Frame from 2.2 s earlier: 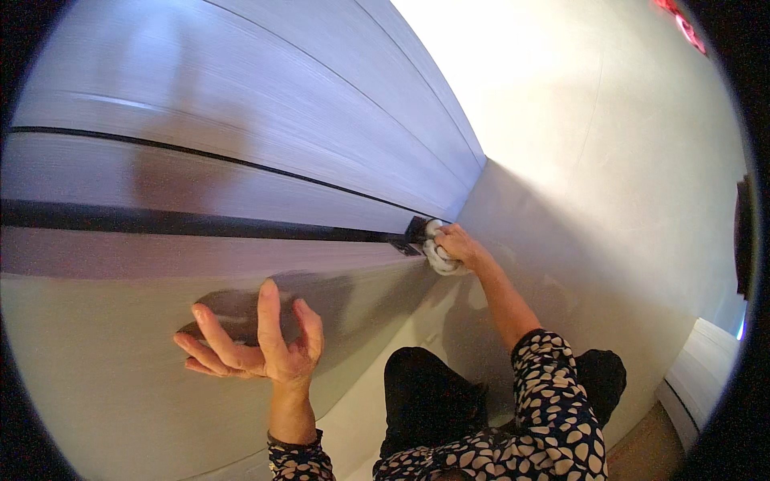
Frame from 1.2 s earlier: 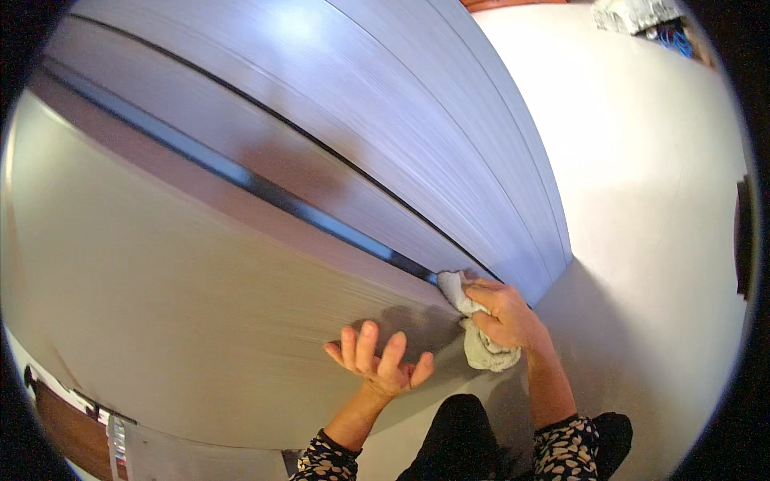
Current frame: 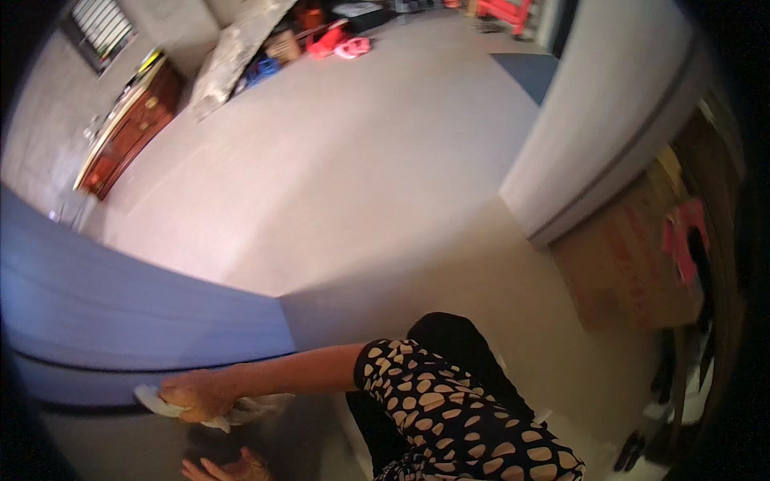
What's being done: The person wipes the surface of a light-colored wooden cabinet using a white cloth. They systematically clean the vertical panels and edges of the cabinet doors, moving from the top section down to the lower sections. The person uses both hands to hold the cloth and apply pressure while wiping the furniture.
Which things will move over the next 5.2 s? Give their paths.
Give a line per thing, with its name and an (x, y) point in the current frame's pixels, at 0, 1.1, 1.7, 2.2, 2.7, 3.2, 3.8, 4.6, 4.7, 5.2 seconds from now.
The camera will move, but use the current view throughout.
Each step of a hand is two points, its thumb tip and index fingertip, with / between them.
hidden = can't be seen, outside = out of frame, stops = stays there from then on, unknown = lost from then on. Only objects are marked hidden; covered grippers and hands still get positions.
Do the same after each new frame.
white cleaning cloth: (211, 411) (579, 81) (613, 12) (548, 103) (609, 60) (613, 46) outside (551, 37) (540, 52) (556, 94)
left hand: (238, 446)/(201, 456) (200, 414)/(183, 416) (197, 410)/(183, 410) unknown
right hand: (190, 421)/(171, 403) (573, 93)/(567, 78) (605, 6)/outside (542, 137)/(538, 97) (601, 77)/(595, 58) (619, 90)/(618, 57) (670, 92)/(698, 80) unknown

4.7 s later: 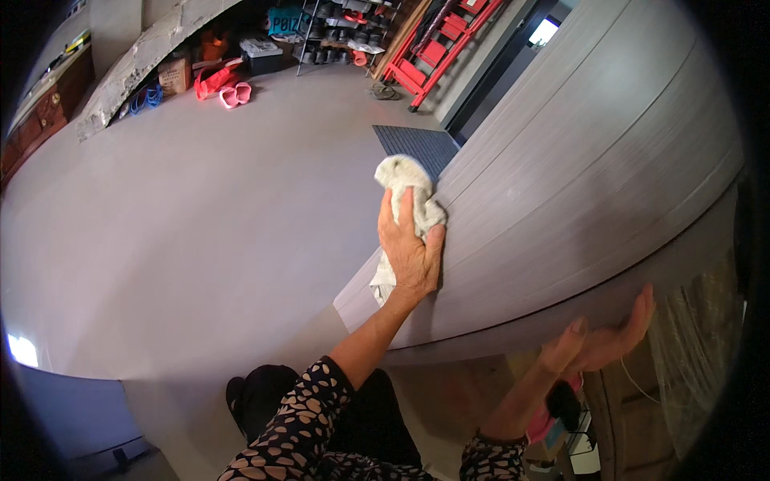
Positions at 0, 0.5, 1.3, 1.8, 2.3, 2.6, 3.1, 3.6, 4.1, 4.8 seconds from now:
white cleaning cloth: (407, 204) (412, 256) (348, 281) (445, 265) (472, 310) (494, 309) (657, 255) (526, 338) (685, 300) (521, 344)
left hand: (440, 225)/(406, 192) (447, 273)/(412, 242) (364, 278)/(339, 271) (461, 299)/(449, 261) (466, 332)/(486, 325) (483, 327)/(504, 317) (634, 281)/(661, 268) (497, 365)/(529, 334) (517, 342)/(553, 265) (491, 319)/(544, 264)
right hand: (591, 314)/(644, 294) (590, 317)/(635, 286) (609, 333)/(638, 295) (575, 346)/(633, 323) (552, 358)/(601, 329) (538, 373)/(571, 333) (517, 362)/(559, 340) (498, 387)/(545, 363) (682, 303)/(711, 306) (481, 348)/(524, 355)

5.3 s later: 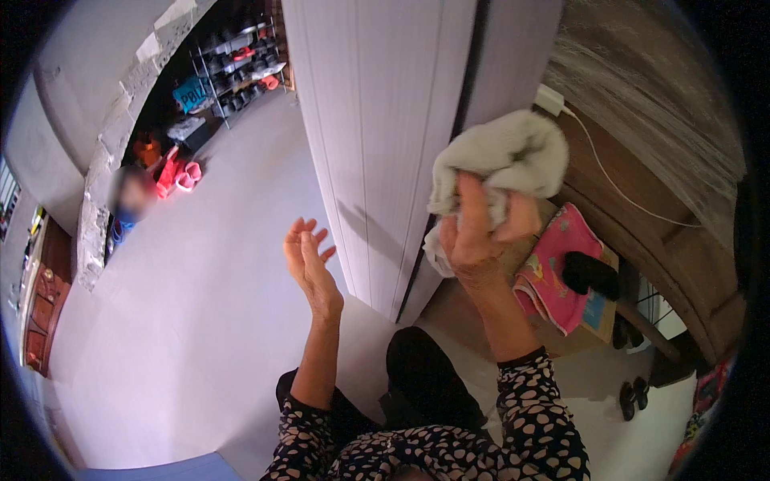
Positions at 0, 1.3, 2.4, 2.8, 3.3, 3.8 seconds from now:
white cleaning cloth: (496, 168) (346, 243) (312, 293) (257, 310) (285, 240) (374, 213)
left hand: (304, 234)/(303, 221) (334, 297)/(341, 290) (269, 296)/(266, 295) (236, 299)/(231, 298) (318, 244)/(325, 230) (400, 221)/(387, 199)
right hand: (458, 207)/(467, 184) (344, 185)/(332, 176) (371, 254)/(357, 248) (304, 324)/(300, 311) (410, 199)/(414, 168) (421, 152)/(429, 118)

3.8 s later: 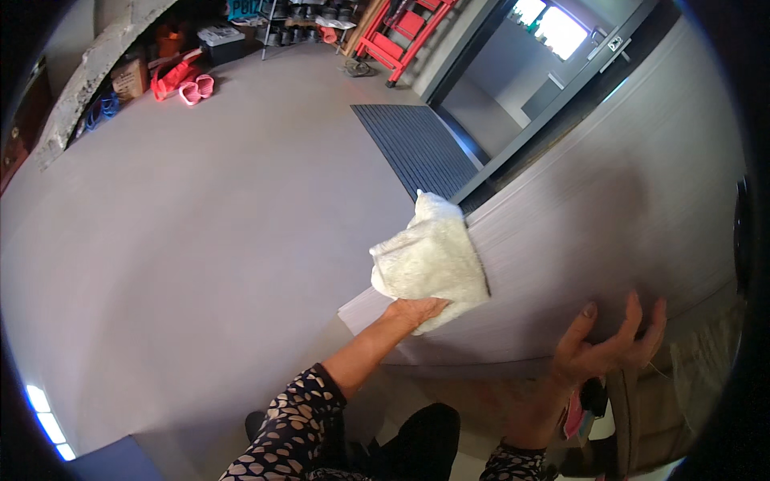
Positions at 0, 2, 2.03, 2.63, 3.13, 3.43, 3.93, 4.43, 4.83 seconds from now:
white cleaning cloth: (431, 262) (367, 323) (370, 324) (389, 325) (377, 322) (365, 325) (380, 322) (428, 301) (408, 324)
left hand: (457, 286)/(452, 255) (387, 348)/(386, 334) (390, 351)/(389, 337) (434, 337)/(429, 324) (403, 311)/(386, 307) (373, 304)/(365, 304) (389, 308)/(377, 313) (472, 332)/(472, 315) (447, 331)/(439, 321)
right hand: (606, 303)/(640, 291) (645, 272)/(660, 258) (644, 271)/(659, 256) (593, 320)/(598, 298) (642, 297)/(640, 270) (657, 301)/(658, 273) (624, 259)/(620, 240) (585, 229)/(580, 214) (603, 240)/(599, 226)

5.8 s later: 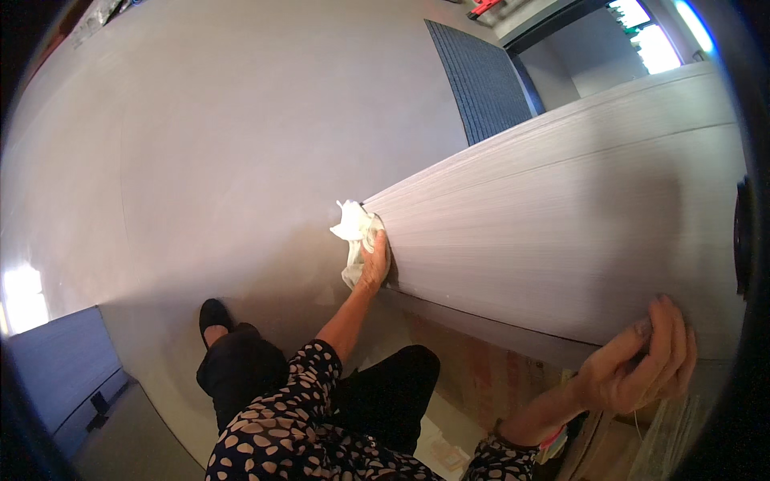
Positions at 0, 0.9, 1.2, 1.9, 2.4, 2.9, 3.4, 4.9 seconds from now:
white cleaning cloth: (359, 236) (385, 199) (410, 200) (514, 203) (650, 254) (677, 177) (566, 74) hidden
left hand: (389, 236)/(371, 229) (428, 244)/(398, 212) (451, 270)/(449, 242) (506, 310)/(535, 275) (604, 330)/(660, 308) (638, 274)/(681, 265) (601, 183)/(602, 140) unknown
right hand: (655, 335)/(663, 305) (582, 338)/(588, 311) (541, 326)/(546, 301) (523, 383)/(550, 381) (553, 429)/(602, 426) (572, 415)/(623, 412) (657, 377)/(689, 404) unknown

